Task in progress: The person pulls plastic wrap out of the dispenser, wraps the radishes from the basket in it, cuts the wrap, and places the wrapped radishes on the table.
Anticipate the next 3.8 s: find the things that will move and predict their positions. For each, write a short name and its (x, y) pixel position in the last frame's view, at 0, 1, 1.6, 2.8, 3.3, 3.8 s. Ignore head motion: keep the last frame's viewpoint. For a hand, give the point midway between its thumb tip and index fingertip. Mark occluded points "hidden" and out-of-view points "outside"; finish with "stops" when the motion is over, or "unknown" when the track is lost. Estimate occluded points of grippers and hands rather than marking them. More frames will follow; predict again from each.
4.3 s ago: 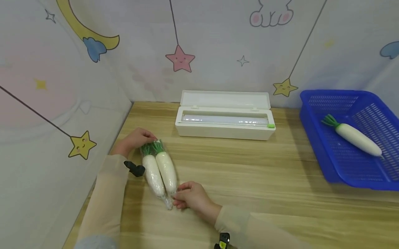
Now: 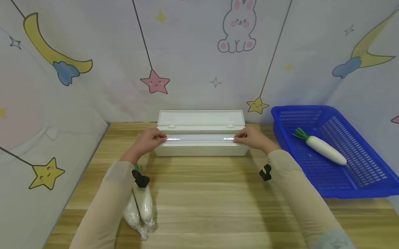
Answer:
clear plastic wrap sheet: (200, 140) (201, 135) (201, 130) (201, 118) (202, 113) (202, 109)
left hand: (164, 138) (160, 132) (156, 124) (149, 103) (144, 95) (140, 87)
right hand: (230, 139) (235, 130) (239, 121) (247, 99) (250, 89) (256, 80)

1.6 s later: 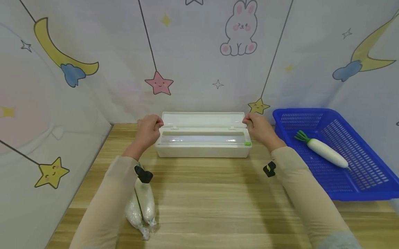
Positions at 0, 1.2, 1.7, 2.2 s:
clear plastic wrap sheet: (203, 130) (203, 118) (204, 113) (204, 109)
left hand: (159, 124) (153, 103) (149, 95) (145, 87)
right hand: (240, 122) (248, 100) (251, 91) (257, 81)

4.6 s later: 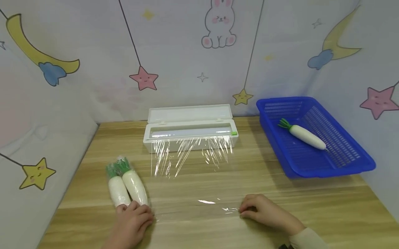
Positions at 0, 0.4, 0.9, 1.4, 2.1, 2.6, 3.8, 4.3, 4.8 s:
white radish with green leaves: (305, 136) (305, 136) (305, 136) (305, 136) (303, 136) hidden (213, 158) (191, 186) (191, 189)
clear plastic wrap sheet: (193, 176) (195, 176) (193, 175) (194, 176) (195, 175) (194, 173) (195, 175) (194, 168) (194, 168)
right hand: (236, 212) (257, 171) (290, 110) (296, 119) (299, 130) unknown

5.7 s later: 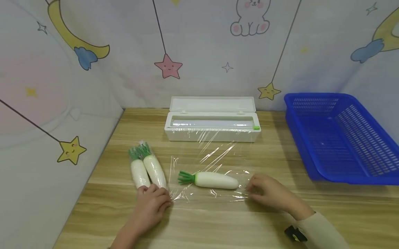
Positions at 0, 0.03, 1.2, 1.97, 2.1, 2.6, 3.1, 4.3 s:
white radish with green leaves: (213, 181) (213, 181) (213, 181) (213, 181) (213, 181) (213, 181) (213, 179) (211, 169)
clear plastic wrap sheet: (210, 165) (210, 165) (211, 158) (211, 158) (211, 158) (211, 158) (212, 160) (212, 155)
left hand: (169, 201) (169, 201) (167, 178) (169, 172) (170, 173) (169, 176) (183, 186) (185, 169)
right hand: (242, 192) (244, 194) (247, 176) (242, 177) (242, 178) (243, 176) (227, 194) (224, 169)

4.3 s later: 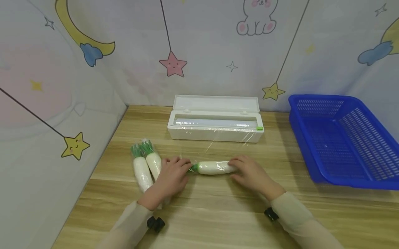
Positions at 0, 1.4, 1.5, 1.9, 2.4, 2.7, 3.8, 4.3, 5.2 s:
white radish with green leaves: (213, 168) (214, 157) (214, 157) (214, 153) (214, 150) (214, 149) (217, 146) stops
clear plastic wrap sheet: (214, 154) (214, 147) (214, 147) (215, 145) (214, 144) (214, 143) (216, 141) (218, 147) (218, 147)
left hand: (187, 168) (190, 156) (190, 155) (190, 151) (189, 150) (186, 149) (192, 144) (232, 129) (259, 129)
right hand: (226, 169) (227, 151) (228, 150) (227, 153) (228, 149) (228, 149) (246, 142) (256, 132) (252, 130)

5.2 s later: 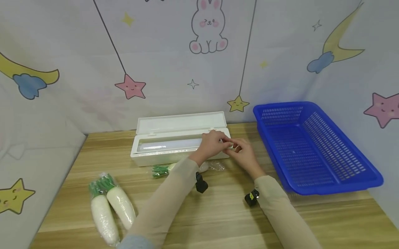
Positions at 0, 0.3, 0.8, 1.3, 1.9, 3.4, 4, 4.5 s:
green slide cutter: hidden hidden (223, 145) hidden hidden hidden hidden (134, 151)
left hand: (228, 143) (227, 144) (224, 144) (201, 146) (151, 150) (141, 154) (140, 157) (137, 167)

